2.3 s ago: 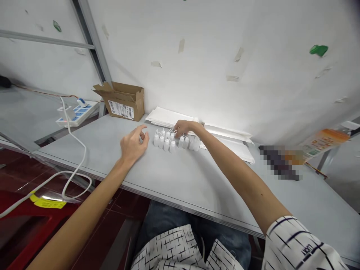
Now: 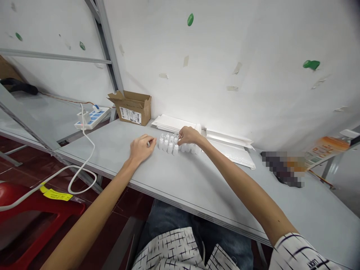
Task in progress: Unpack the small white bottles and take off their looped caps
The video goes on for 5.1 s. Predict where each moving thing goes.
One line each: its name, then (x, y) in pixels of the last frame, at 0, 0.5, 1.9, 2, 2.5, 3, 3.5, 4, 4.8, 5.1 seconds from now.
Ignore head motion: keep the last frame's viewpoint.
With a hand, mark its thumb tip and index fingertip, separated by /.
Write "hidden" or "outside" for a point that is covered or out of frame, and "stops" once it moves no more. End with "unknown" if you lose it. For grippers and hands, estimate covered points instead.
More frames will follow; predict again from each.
white padded envelope: (231, 152) (231, 152) (245, 139) (250, 140) (241, 148) (210, 141) (212, 130) (214, 124) (201, 115) (185, 119)
left hand: (155, 139)/(154, 144) (155, 139)/(153, 144) (220, 158)/(213, 163) (220, 157)/(214, 161) (229, 156)/(247, 141) (208, 144)/(219, 137) (209, 135)/(217, 131) (219, 134)/(224, 128) (204, 121)/(201, 112) (189, 127)/(184, 114)
right hand: (179, 146)/(182, 141) (182, 139)/(184, 132) (257, 144)/(254, 149) (260, 143)/(257, 148) (254, 146)/(250, 154) (239, 146)/(236, 152) (235, 147)/(230, 157) (238, 146)/(232, 156) (232, 153)/(237, 155) (230, 155)/(235, 157)

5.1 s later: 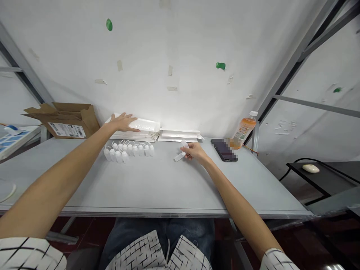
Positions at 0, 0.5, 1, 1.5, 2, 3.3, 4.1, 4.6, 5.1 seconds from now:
white padded envelope: (134, 124) (128, 129) stops
small white bottle with looped cap: (179, 157) (175, 159) (170, 158) (170, 156) (170, 156) (160, 160) (127, 158) (130, 158) (130, 158)
small white bottle with looped cap: (184, 145) (179, 146) (177, 143) (185, 147) (178, 157) (164, 161) (131, 159) stops
left hand: (140, 131)/(137, 119) (144, 120)/(142, 118) (175, 161)/(173, 162) (173, 162)/(168, 160) (172, 162)/(167, 162) (106, 122)/(108, 134) (101, 122)/(108, 133) stops
right hand: (179, 149)/(184, 151) (175, 150)/(179, 152) (171, 146)/(175, 151) (182, 149)/(186, 145) (178, 163)/(179, 159) (157, 159)/(159, 157) (129, 158)/(133, 155) (129, 160)/(135, 156) (131, 161)/(135, 154)

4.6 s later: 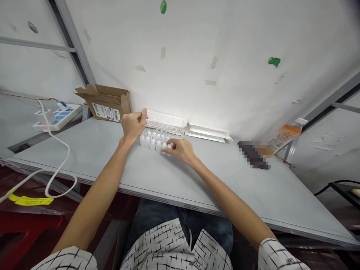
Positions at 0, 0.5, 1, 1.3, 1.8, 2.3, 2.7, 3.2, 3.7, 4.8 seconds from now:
white padded envelope: (208, 133) (208, 133) (208, 133) (208, 133) (207, 132) (218, 128) (212, 131) (204, 133) (204, 123) (185, 110)
left hand: (145, 110)/(147, 121) (146, 109)/(148, 121) (152, 117)/(155, 129) (206, 152)/(194, 159) (207, 157)/(196, 164) (207, 152)/(206, 150) (209, 146)/(230, 133) (200, 138)/(209, 133) (200, 130)/(206, 128) (185, 120)/(186, 112)
right hand: (163, 149)/(166, 146) (164, 150)/(167, 144) (181, 137)/(190, 125) (220, 132)/(224, 125) (226, 133)/(223, 131) (236, 135)/(233, 136) (232, 144)/(225, 140) (229, 154)/(222, 145) (217, 144)/(216, 147) (225, 141)/(233, 147)

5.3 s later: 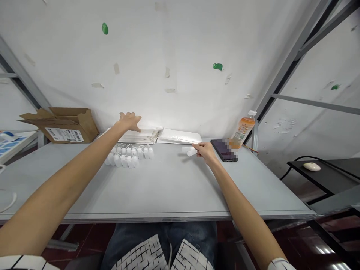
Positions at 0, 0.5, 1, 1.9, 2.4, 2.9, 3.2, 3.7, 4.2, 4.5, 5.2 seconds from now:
small white bottle with looped cap: (186, 150) (186, 150) (178, 157) (175, 159) stops
small white bottle with looped cap: (192, 152) (191, 153) (186, 161) (179, 162) stops
right hand: (189, 144)/(195, 149) (190, 144)/(194, 149) (182, 146)/(186, 152) (172, 150)/(175, 157) (173, 158)/(175, 156) (174, 159)/(175, 157) (174, 155)/(175, 158) (175, 154)/(177, 157) (175, 154)/(177, 157) (175, 155)/(177, 157) (175, 155)/(174, 155)

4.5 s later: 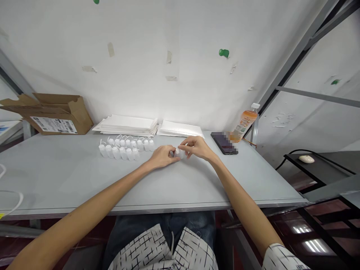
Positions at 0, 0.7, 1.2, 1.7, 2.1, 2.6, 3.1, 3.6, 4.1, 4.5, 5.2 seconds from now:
white padded envelope: (181, 129) (181, 129) (181, 129) (181, 129) (181, 129) (181, 129) (181, 129) (181, 129) (181, 129) (181, 129) (185, 119)
small white bottle with looped cap: (177, 153) (176, 153) (176, 154) (171, 153) (148, 154) (141, 155) stops
small white bottle with looped cap: (182, 154) (181, 153) (182, 156) (176, 156) (154, 155) (148, 156) stops
left hand: (181, 158)/(174, 158) (179, 158)/(174, 158) (181, 161)/(177, 154) (132, 111)/(126, 112) (118, 107)/(116, 115) (115, 106)/(114, 116) (113, 105)/(114, 117) (110, 103)/(114, 116) (172, 155)/(165, 164) (179, 163)/(170, 172) (178, 161)/(175, 164)
right hand: (179, 148)/(180, 150) (178, 147)/(177, 148) (179, 146)/(178, 148) (173, 145)/(172, 148) (151, 146)/(148, 148) (143, 147)/(140, 149) (143, 147)/(144, 149) (142, 146)/(147, 150) (178, 132)/(176, 131) (198, 137)/(195, 130) (202, 122)/(201, 123)

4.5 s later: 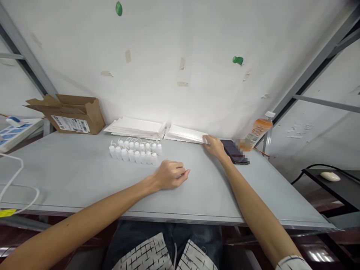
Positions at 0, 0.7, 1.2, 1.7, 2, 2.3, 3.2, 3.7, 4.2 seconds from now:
white padded envelope: (188, 134) (196, 125) (178, 139) (173, 131) (179, 123) (179, 124) (144, 118) (136, 124) (136, 124)
pair of small white bottles with looped caps: hidden hidden hidden hidden hidden hidden (198, 146) (192, 149) (190, 150)
left hand: (187, 171)/(177, 179) (187, 168)/(183, 171) (180, 149)/(194, 124) (164, 132)/(180, 124) (177, 125)/(183, 125) (177, 125)/(184, 125) (147, 127)/(150, 116) (139, 126)/(137, 124) (196, 150)/(193, 146)
right hand: (206, 143)/(203, 136) (213, 129)/(211, 130) (202, 137)/(199, 139) (199, 142)/(197, 134) (195, 145)/(195, 143) (195, 145)/(195, 145) (197, 142)/(202, 145) (195, 144)/(197, 147) (189, 145)/(190, 148)

